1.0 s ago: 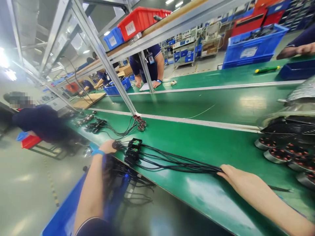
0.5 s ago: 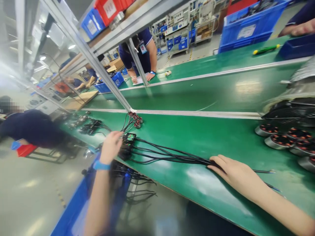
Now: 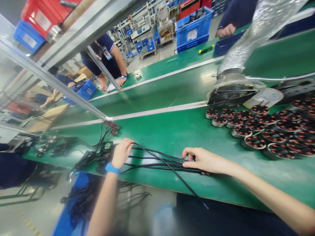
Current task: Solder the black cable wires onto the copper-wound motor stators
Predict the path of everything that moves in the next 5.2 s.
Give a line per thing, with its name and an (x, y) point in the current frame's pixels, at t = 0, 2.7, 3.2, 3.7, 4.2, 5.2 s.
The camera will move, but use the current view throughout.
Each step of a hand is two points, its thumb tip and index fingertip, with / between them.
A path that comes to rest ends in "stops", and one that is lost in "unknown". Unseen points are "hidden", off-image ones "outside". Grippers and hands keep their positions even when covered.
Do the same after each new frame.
single black cable: (153, 154) hidden (147, 141) stops
soldering iron: hidden hidden hidden hidden outside (246, 155)
copper-wound motor stator: hidden hidden (266, 145) (266, 145) (257, 145) (236, 148)
thin silver solder wire: (162, 104) (162, 104) (162, 104) (194, 110) (187, 112) (169, 119)

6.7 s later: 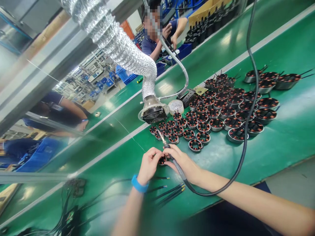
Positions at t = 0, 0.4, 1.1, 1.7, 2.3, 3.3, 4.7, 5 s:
soldering iron: (172, 158) (172, 156) (170, 155) (164, 155) (161, 155) (157, 160) (171, 163) (170, 168)
copper-wound motor stator: (162, 159) (162, 159) (160, 160) (155, 159) stops
thin silver solder wire: (131, 135) (129, 133) (126, 136) (124, 139) (119, 140) (120, 141) (117, 142) (117, 143)
left hand: (161, 152)/(163, 158) (166, 153)/(165, 158) (159, 151)/(160, 153) (152, 167)/(155, 167) (148, 161)/(151, 162) (146, 161)/(148, 163) (149, 161)/(150, 165) (149, 161)/(150, 165)
right hand: (167, 160)/(162, 154) (166, 162)/(163, 154) (163, 163)/(160, 154) (157, 161)/(154, 149) (149, 158)/(150, 150) (149, 164)/(147, 158) (161, 158)/(155, 161) (158, 162)/(153, 165)

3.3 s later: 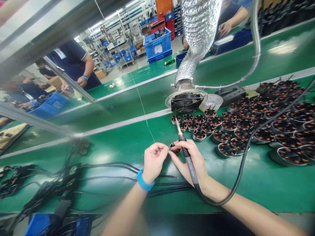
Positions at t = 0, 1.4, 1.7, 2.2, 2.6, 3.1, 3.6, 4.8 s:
soldering iron: (186, 151) (209, 161) (206, 165) (209, 164) (203, 156) (191, 150) (185, 152) (186, 153)
right hand: (172, 152)/(175, 145) (193, 150)/(185, 151) (188, 153)/(180, 155) (195, 153)/(186, 154) (189, 146)/(185, 137) (180, 152)/(180, 137) (173, 152)/(172, 137) (177, 153)/(175, 140)

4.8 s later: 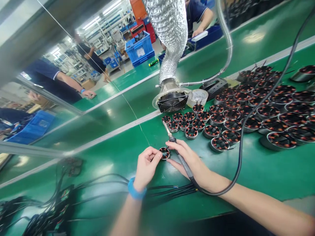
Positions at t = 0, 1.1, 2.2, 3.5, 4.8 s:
soldering iron: (180, 155) (202, 169) (182, 157) (175, 155) (206, 157)
right hand: (171, 157)/(166, 144) (187, 159)/(178, 162) (173, 151)/(166, 147) (169, 155)/(160, 145) (185, 148)/(180, 147)

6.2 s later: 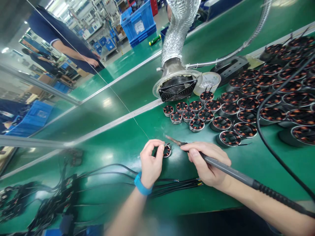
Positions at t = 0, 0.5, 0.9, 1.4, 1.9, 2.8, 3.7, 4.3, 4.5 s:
single black cable: (114, 165) (114, 165) (112, 166) (113, 166) (110, 165) (108, 167) (111, 167) (111, 167) (109, 167)
soldering iron: (211, 161) (176, 150) (180, 146) (176, 147) (174, 151) (176, 149) stops
thin silver solder wire: (135, 119) (135, 119) (131, 121) (135, 129) (136, 133) (134, 113) (136, 119) (137, 116) (138, 113)
left hand: (162, 145)/(165, 148) (162, 145)/(165, 148) (156, 142)/(158, 146) (158, 142)/(159, 148) (163, 149)/(161, 154) (170, 152)/(164, 154) (171, 151)/(164, 153) (167, 154)/(159, 153) (163, 154)/(158, 154)
right hand: (191, 149)/(182, 149) (167, 157)/(162, 139) (169, 152)/(165, 136) (173, 151)/(163, 140) (173, 152)/(162, 144) (173, 153)/(164, 143) (174, 153)/(166, 143) (173, 152)/(166, 141) (173, 152)/(166, 140)

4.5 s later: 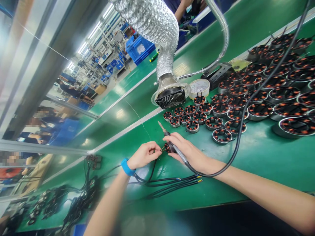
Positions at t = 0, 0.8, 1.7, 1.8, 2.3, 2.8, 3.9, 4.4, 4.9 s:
single black cable: (121, 166) (126, 166) (130, 167) (129, 166) (121, 167) (121, 166) (123, 166) stops
soldering iron: (174, 146) (175, 146) (184, 137) (185, 135) (185, 134) (189, 139) (186, 143) (181, 146) (185, 143)
copper-wound motor stator: (168, 147) (166, 144) (142, 132) (140, 130) (140, 130) (142, 129) (146, 123) stops
copper-wound motor stator: (192, 126) (192, 126) (192, 126) (192, 126) (192, 126) (192, 126) (179, 144) (174, 152) (175, 149)
thin silver solder wire: (140, 121) (139, 135) (126, 117) (128, 114) (122, 121) (126, 118) (134, 119) (138, 119) (136, 126)
left hand: (163, 153)/(160, 154) (166, 148)/(164, 150) (143, 133)/(141, 134) (140, 130)/(138, 131) (136, 128)/(136, 133) (140, 124)/(141, 128) (164, 154)/(167, 155) (169, 143)/(171, 146) (170, 149)/(169, 153)
right hand: (172, 152)/(163, 141) (169, 149)/(164, 139) (186, 137)/(174, 130) (192, 137)/(177, 129) (189, 138)/(178, 131) (190, 143)/(178, 135) (180, 148)/(175, 137) (175, 159)/(171, 143) (177, 155)/(173, 140)

